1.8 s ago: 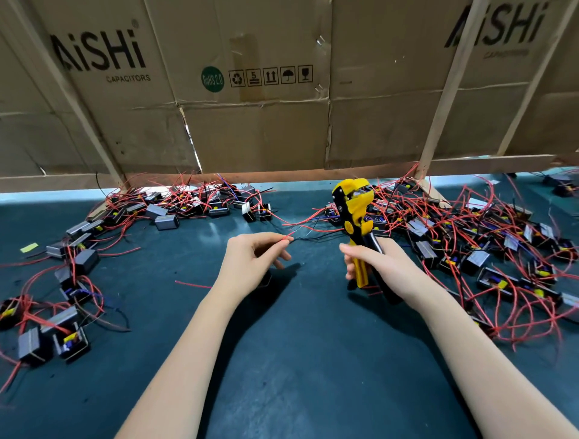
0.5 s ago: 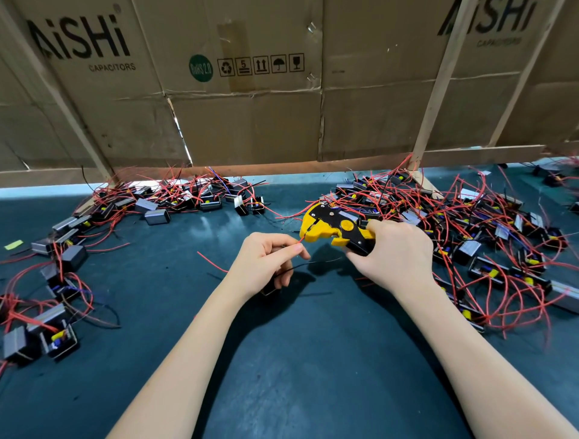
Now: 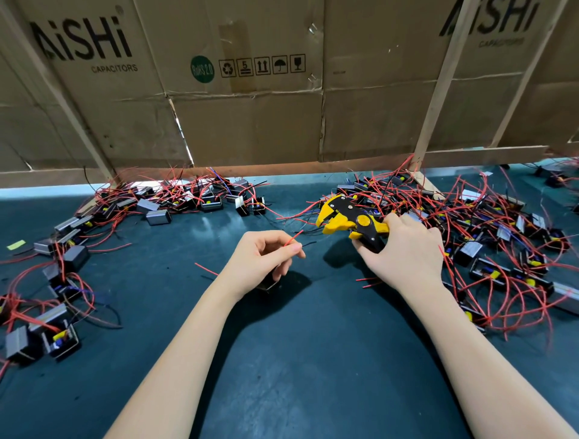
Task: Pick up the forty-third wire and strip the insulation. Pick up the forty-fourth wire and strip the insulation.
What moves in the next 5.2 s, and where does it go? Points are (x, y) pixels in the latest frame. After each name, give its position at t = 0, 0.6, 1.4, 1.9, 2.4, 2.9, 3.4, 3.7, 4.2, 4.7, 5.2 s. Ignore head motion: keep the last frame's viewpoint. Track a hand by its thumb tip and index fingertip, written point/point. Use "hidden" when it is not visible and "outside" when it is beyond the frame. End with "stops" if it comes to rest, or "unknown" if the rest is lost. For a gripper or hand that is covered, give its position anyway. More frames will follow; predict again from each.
yellow and black wire stripper: (356, 222) (347, 229) (358, 218) (379, 196) (344, 211) (352, 219) (379, 207) (363, 214) (342, 224) (330, 239) (332, 243)
small black module with red wires: (267, 283) (266, 283) (272, 285) (354, 236) hidden hidden hidden hidden hidden hidden hidden
small black module with red wires: (242, 206) (242, 206) (242, 206) (244, 218) (247, 227) (249, 236) (261, 262) (268, 259) (283, 273) (288, 280) (285, 284)
left hand: (298, 244)/(301, 257) (294, 242)/(297, 255) (296, 253)/(288, 260) (263, 227)/(262, 201) (239, 222)/(244, 196) (236, 227)/(237, 233) (262, 255)/(263, 248) (270, 250)/(273, 247) (289, 258)/(294, 264) (295, 263)/(296, 273) (297, 268)/(295, 279)
right hand: (353, 238)/(384, 231) (343, 246)/(372, 240) (353, 233)/(385, 237) (365, 213)/(394, 221) (333, 230)/(356, 240) (344, 233)/(370, 238) (354, 209)/(348, 230) (336, 227)/(332, 240) (344, 244)/(377, 234) (341, 259)/(369, 235) (337, 258)/(367, 253)

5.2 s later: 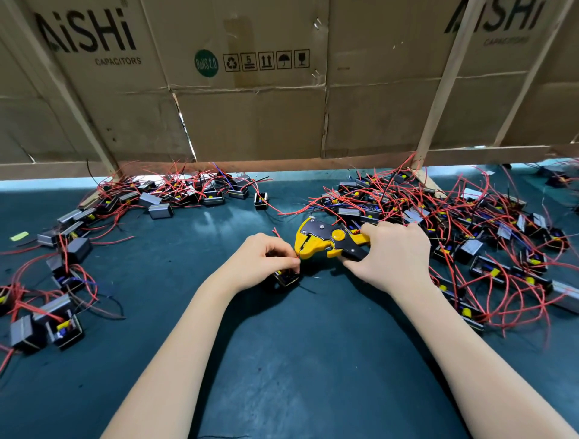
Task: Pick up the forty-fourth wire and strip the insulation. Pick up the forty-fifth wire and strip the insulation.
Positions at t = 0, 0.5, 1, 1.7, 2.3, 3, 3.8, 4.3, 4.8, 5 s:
yellow and black wire stripper: (333, 239) (353, 225) (343, 231) (344, 233) (363, 212) (361, 210) (360, 211) stops
small black module with red wires: (286, 279) (289, 278) (285, 266) (286, 267) (341, 255) (355, 246) (355, 246) (355, 246) hidden hidden
small black module with red wires: (261, 201) (261, 201) (261, 201) (261, 201) (261, 201) (261, 201) (264, 202) (264, 239) (292, 269) (293, 270)
left hand: (298, 262)/(296, 274) (300, 272)/(296, 271) (294, 251)/(290, 254) (297, 253)/(293, 255) (316, 259)/(321, 223) (282, 238)/(291, 226) (268, 214)/(262, 199) (261, 251)/(254, 244) (267, 274)/(288, 254) (279, 281)/(291, 263)
right hand: (338, 254)/(368, 250) (353, 241)/(384, 228) (342, 246)/(373, 234) (339, 249)/(374, 249) (356, 227)/(386, 231) (355, 226)/(383, 220) (354, 226)/(384, 224) (354, 226)/(385, 223) (353, 230)/(382, 228) (353, 229)/(383, 229)

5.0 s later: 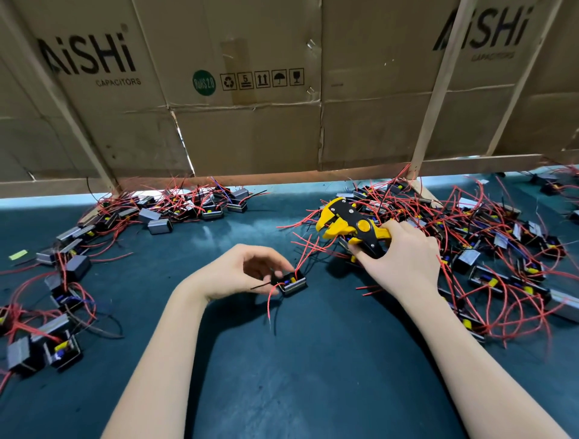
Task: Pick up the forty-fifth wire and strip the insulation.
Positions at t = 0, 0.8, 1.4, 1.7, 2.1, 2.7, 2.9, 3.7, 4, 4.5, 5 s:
yellow and black wire stripper: (356, 226) (354, 228) (344, 232) (348, 233) (347, 232) (349, 229) (356, 229) (345, 242) (344, 241) (374, 213) (382, 206)
small black module with red wires: (292, 284) (270, 276) (270, 286) (273, 284) (279, 290) (277, 289) (277, 294) (266, 299) (264, 299) (353, 287) (360, 292)
small black module with red wires: (159, 226) (159, 226) (159, 226) (159, 226) (159, 226) (159, 226) (159, 226) (159, 226) (159, 226) (159, 226) (193, 239)
left hand: (278, 295)/(290, 277) (287, 237)/(302, 249) (296, 246)/(305, 266) (294, 241)/(307, 260) (299, 247)/(309, 265) (303, 247)/(311, 270) (311, 255)/(306, 285) (311, 273)/(285, 291) (310, 272)/(287, 294) (314, 264)/(318, 232) (183, 231)/(175, 214)
right hand: (351, 242)/(380, 241) (348, 243)/(377, 241) (342, 249)/(374, 246) (345, 249)/(377, 246) (344, 245)/(377, 246) (347, 245)/(378, 246) (352, 244)/(384, 241) (343, 260)/(372, 255) (344, 257)/(375, 259) (367, 229)/(393, 225) (377, 221)/(398, 215)

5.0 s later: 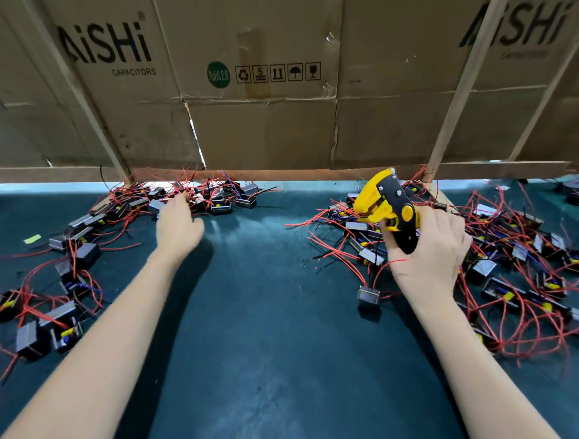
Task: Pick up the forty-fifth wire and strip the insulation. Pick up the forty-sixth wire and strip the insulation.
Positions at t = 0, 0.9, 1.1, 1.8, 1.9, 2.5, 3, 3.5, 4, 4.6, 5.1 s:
yellow and black wire stripper: (394, 209) (377, 223) (363, 230) (353, 235) (354, 237) (353, 247) (370, 232) (361, 236) stops
small black module with red wires: (205, 236) (290, 275) (300, 278) (284, 278) (284, 279) (283, 282) (283, 269) (270, 256) (272, 256) (284, 261) (298, 273)
left hand: (191, 224)/(184, 207) (302, 250)/(307, 265) (316, 260)/(311, 282) (306, 286)/(291, 298) (305, 288)/(291, 299) (303, 292)/(287, 302) (304, 255)/(283, 277) (286, 243)/(272, 265) (287, 241)/(276, 264) (300, 245)/(289, 266) (323, 257)/(306, 274)
right hand: (389, 225)/(411, 220) (380, 246)/(407, 231) (371, 258)/(399, 232) (363, 258)/(384, 234) (365, 260)/(384, 236) (362, 264)/(380, 259) (374, 257)/(396, 237) (367, 259)/(392, 238) (367, 254)/(393, 239) stops

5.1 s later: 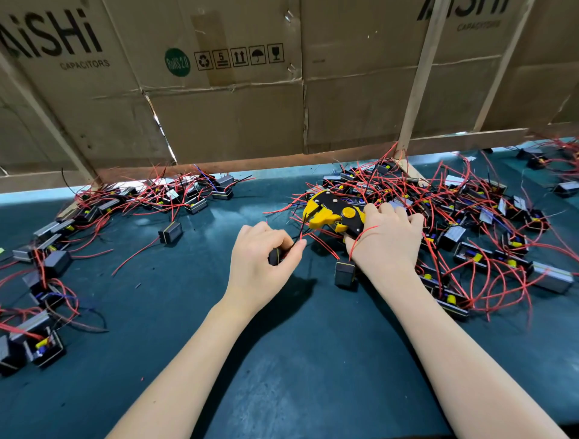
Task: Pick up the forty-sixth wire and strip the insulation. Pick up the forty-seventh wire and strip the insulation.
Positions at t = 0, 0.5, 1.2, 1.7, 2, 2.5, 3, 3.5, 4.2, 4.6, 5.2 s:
yellow and black wire stripper: (339, 215) (340, 214) (340, 217) (344, 208) (332, 222) (307, 248) (324, 220) (356, 215) (389, 191) (362, 196) (337, 217)
small black module with red wires: (344, 274) (344, 274) (344, 274) (344, 274) (344, 274) (337, 291) (344, 280) hidden hidden hidden hidden
small black module with red wires: (275, 256) (267, 252) (268, 253) (266, 252) (289, 270) (283, 270) (283, 270) (274, 268) (334, 237) stops
small black module with red wires: (170, 234) (170, 234) (170, 234) (170, 234) (170, 234) (189, 237) (207, 241) (211, 243) (194, 229) (268, 272) (253, 284)
small black module with red wires: (196, 205) (196, 205) (196, 205) (196, 205) (196, 205) (196, 205) (206, 206) (206, 206) (211, 215) (225, 228) (223, 232)
left hand: (300, 239)/(285, 257) (295, 238)/(289, 249) (296, 244)/(291, 254) (291, 245)/(288, 246) (286, 254)/(288, 210) (187, 236)/(180, 224) (212, 243)/(209, 224) (210, 245)/(210, 231) (207, 216)/(210, 212) (268, 247)/(275, 241) (286, 253)/(287, 268)
right hand: (345, 232)/(370, 217) (347, 234)/(372, 215) (346, 235)/(364, 229) (356, 227)/(370, 218) unknown

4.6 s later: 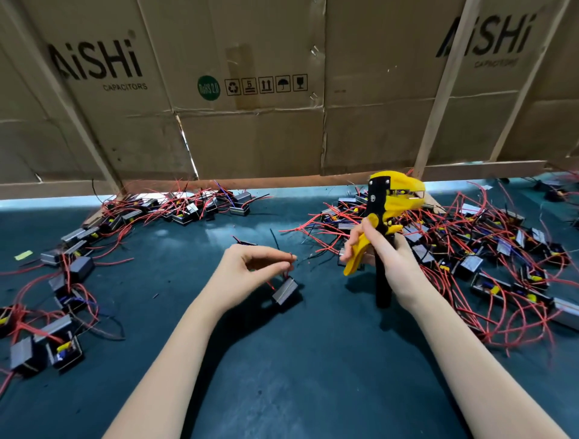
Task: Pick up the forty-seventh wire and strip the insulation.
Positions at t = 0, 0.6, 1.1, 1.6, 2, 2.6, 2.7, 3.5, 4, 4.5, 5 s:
yellow and black wire stripper: (380, 222) (353, 239) (348, 245) (347, 251) (347, 249) (357, 238) (357, 240) (344, 246) (365, 230) (339, 255) (359, 256)
small black module with red wires: (285, 291) (270, 302) (269, 296) (273, 301) (270, 303) (283, 306) (282, 307) (275, 313) (282, 309) (314, 307) (362, 288)
left hand: (284, 266)/(292, 260) (302, 273)/(303, 287) (294, 268)/(290, 287) (299, 275)/(293, 293) (301, 270)/(297, 291) (299, 265)/(307, 264) (302, 266)/(310, 269) (300, 271)/(306, 280) (309, 267)/(316, 265) (307, 259)/(314, 263) (274, 242)/(281, 234)
right hand: (360, 223)/(351, 243) (360, 261)/(384, 245) (354, 262)/(375, 246) (353, 263)/(370, 260) (345, 258)/(374, 265) (357, 254)/(379, 252) (358, 256)/(381, 250) (347, 262)/(368, 264) (356, 243)/(380, 256) (325, 288)/(328, 289) (356, 270)/(381, 273)

